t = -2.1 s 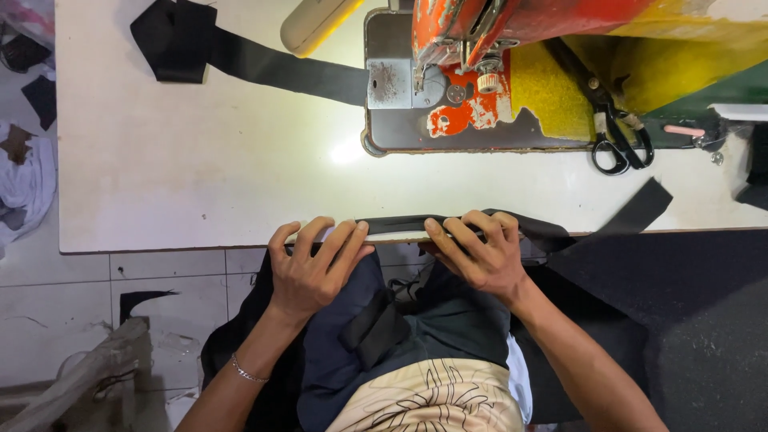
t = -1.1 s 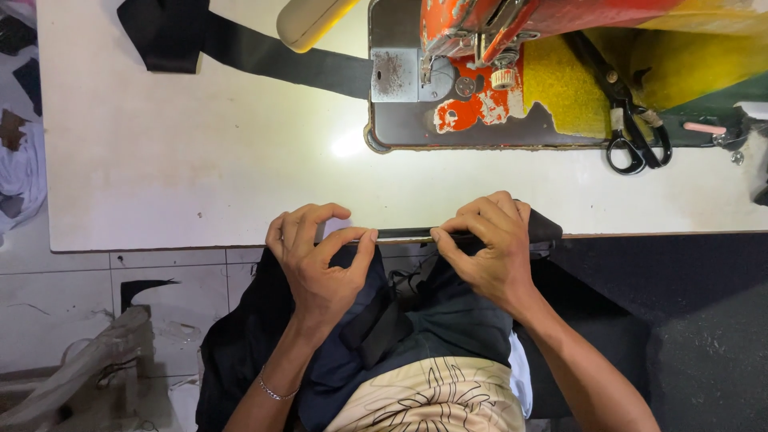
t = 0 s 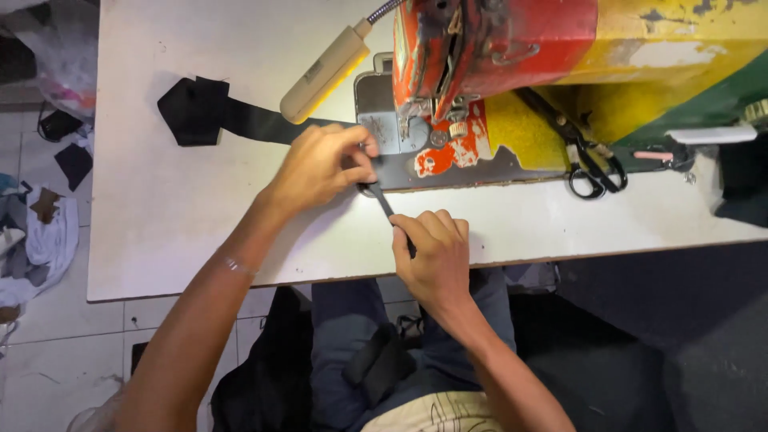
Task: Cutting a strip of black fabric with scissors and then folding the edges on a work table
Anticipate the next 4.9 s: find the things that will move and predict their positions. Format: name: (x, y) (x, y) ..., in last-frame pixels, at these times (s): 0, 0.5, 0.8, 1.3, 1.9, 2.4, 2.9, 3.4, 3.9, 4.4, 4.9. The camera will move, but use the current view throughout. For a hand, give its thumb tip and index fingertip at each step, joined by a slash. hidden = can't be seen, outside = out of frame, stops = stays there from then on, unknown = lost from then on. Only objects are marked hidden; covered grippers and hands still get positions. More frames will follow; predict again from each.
narrow folded black fabric strip: (384, 204) (396, 197) (397, 198) (403, 179) (405, 175) (402, 173) (402, 172) (399, 172) (406, 215) (421, 223) (410, 219)
left hand: (377, 177)/(371, 159) (391, 169)/(389, 156) (386, 210)/(394, 179) (389, 191)/(404, 150) (392, 195)/(406, 146) (391, 194)/(404, 145) (386, 189)/(401, 145) (380, 184)/(400, 148) (398, 204)/(391, 182) (438, 341)/(423, 282) (406, 217)/(395, 198)
right hand: (399, 229)/(393, 225) (412, 216)/(402, 213) (409, 217)/(402, 212) (406, 188)/(404, 182) (410, 184)/(406, 177) (411, 183)/(406, 176) (409, 179)/(404, 172) (404, 181)/(401, 171) (411, 247)/(415, 219) (420, 238)/(430, 202) (414, 270)/(423, 235)

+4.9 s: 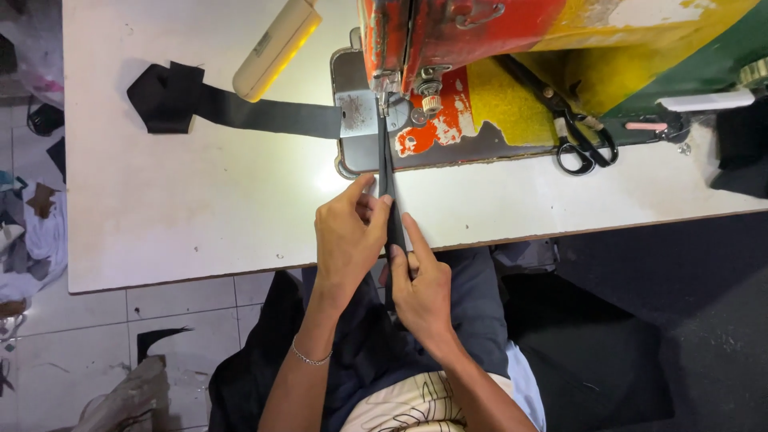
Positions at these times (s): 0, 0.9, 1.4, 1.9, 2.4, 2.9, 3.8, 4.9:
narrow folded black fabric strip: (390, 198) (388, 182) (384, 171) (384, 169) (387, 185) (388, 189) (385, 189) (384, 184)
left hand: (385, 196)/(374, 177) (393, 203)/(381, 183) (389, 204)/(390, 191) (386, 199)/(384, 204) (407, 209)/(385, 193) (403, 182)/(390, 168) (379, 202)/(373, 190) (386, 217)/(392, 216)
right hand: (396, 250)/(405, 215) (394, 254)/(390, 220) (393, 262)/(395, 278) (401, 261)/(403, 273) (409, 261)/(414, 273) (402, 230)/(403, 244) (395, 265)/(402, 227) (418, 217)/(418, 229)

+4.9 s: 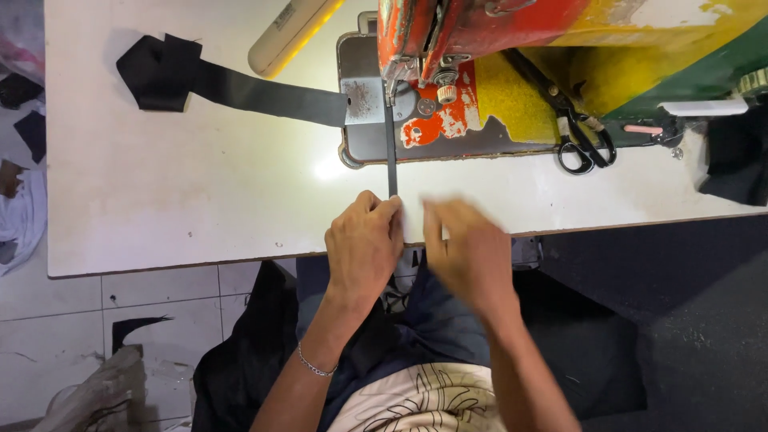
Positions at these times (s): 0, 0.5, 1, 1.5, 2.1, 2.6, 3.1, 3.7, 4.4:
narrow folded black fabric strip: (392, 174) (394, 183) (393, 168) (393, 164) (393, 163) (384, 166) (386, 167) (398, 204) (391, 168)
left hand: (394, 209)/(399, 207) (393, 211)/(400, 207) (330, 88)/(322, 107) (392, 55)/(378, 46) (374, 52)/(372, 49) unknown
right hand: (427, 209)/(426, 222) (410, 167)/(384, 158) (408, 201)/(388, 198) (405, 193)/(391, 195) (418, 185)/(393, 187) (398, 153)/(378, 153) (386, 171)/(399, 155) (397, 246)/(410, 212) (396, 253)/(385, 236)

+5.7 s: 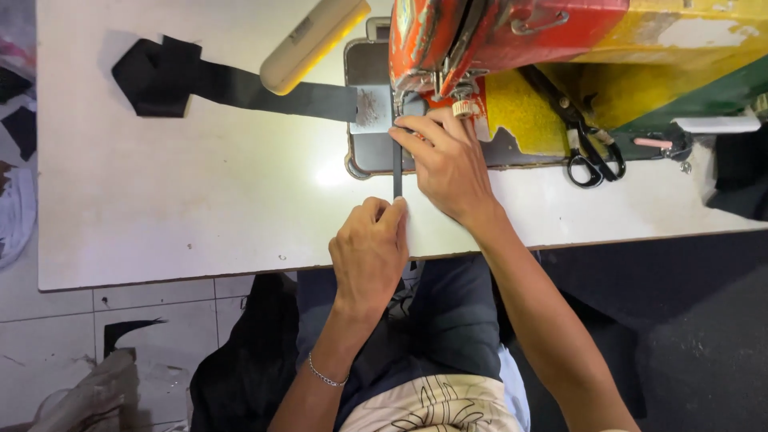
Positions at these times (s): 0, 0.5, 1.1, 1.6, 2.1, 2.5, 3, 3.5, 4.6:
narrow folded black fabric strip: (397, 174) (399, 175) (398, 176) (401, 183) (391, 189) (403, 189) stops
left hand: (398, 210)/(403, 206) (407, 229)/(405, 230) (401, 60)/(388, 70) (391, 33)/(376, 31) unknown
right hand: (419, 141)/(391, 132) (417, 203)/(395, 198) (425, 200)/(398, 194) (414, 168)/(397, 165) (406, 150)/(392, 140) (411, 191)/(418, 171) (408, 265)/(416, 235) (401, 277)/(393, 267) (420, 168)/(393, 162)

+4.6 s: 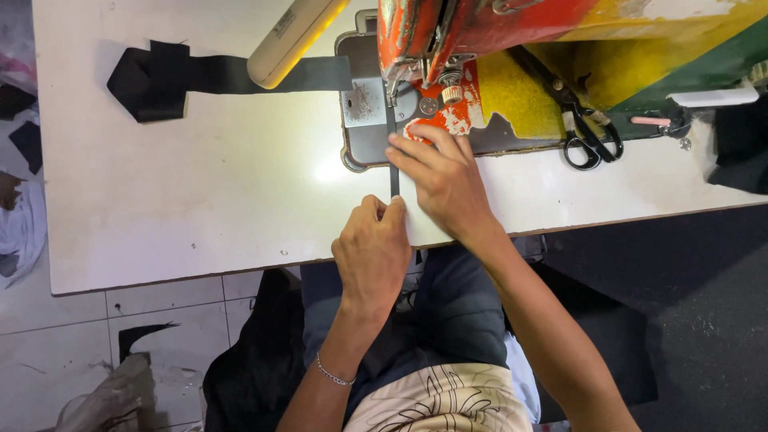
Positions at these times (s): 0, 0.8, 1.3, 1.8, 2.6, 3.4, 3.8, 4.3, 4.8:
narrow folded black fabric strip: (395, 180) (398, 166) (395, 185) (397, 188) (409, 173) (403, 165) stops
left hand: (391, 209)/(400, 205) (396, 50)/(385, 47) (379, 34)/(374, 14) (353, 26)/(349, 5) (410, 187)/(386, 166) (401, 209)/(407, 185) (404, 220)/(414, 198) stops
right hand: (415, 158)/(387, 153) (422, 193)/(398, 191) (409, 165)/(391, 164) (409, 153)/(390, 143) (420, 212)/(424, 184) (414, 224)/(409, 238) (425, 234)/(417, 238) (434, 239)/(406, 228) (418, 130)/(389, 120)

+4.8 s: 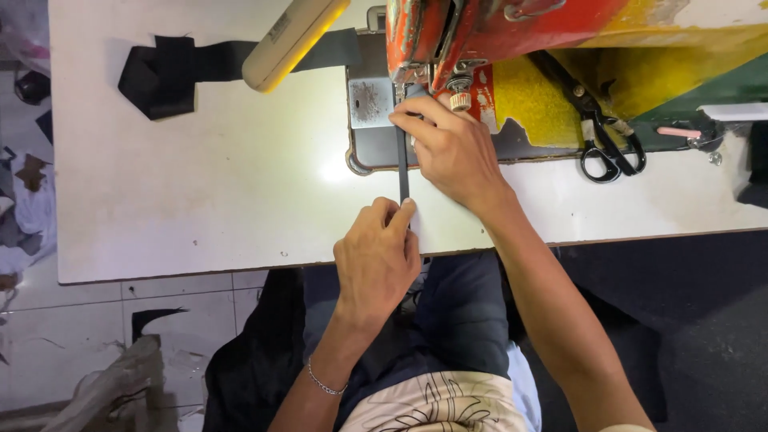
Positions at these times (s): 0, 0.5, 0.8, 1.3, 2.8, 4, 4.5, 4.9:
narrow folded black fabric strip: (403, 168) (401, 151) (403, 159) (403, 159) (403, 138) (394, 138) (396, 137) (398, 146)
wide black fabric strip with bunched end: (222, 61) (222, 61) (222, 61) (226, 46) (221, 50) stops
left hand: (399, 230)/(412, 204) (402, 230)/(412, 205) (352, 159)/(359, 167) (403, 49)/(379, 54) (396, 163)/(386, 152) (397, 191)/(401, 172) (401, 194)/(404, 174) (396, 202)/(400, 175)
right hand: (422, 133)/(393, 122) (417, 179)/(397, 177) (420, 198)/(398, 196) (422, 190)/(403, 191) (411, 170)/(417, 144) (409, 196)/(400, 192) (413, 197)/(405, 194) (419, 136)/(391, 127)

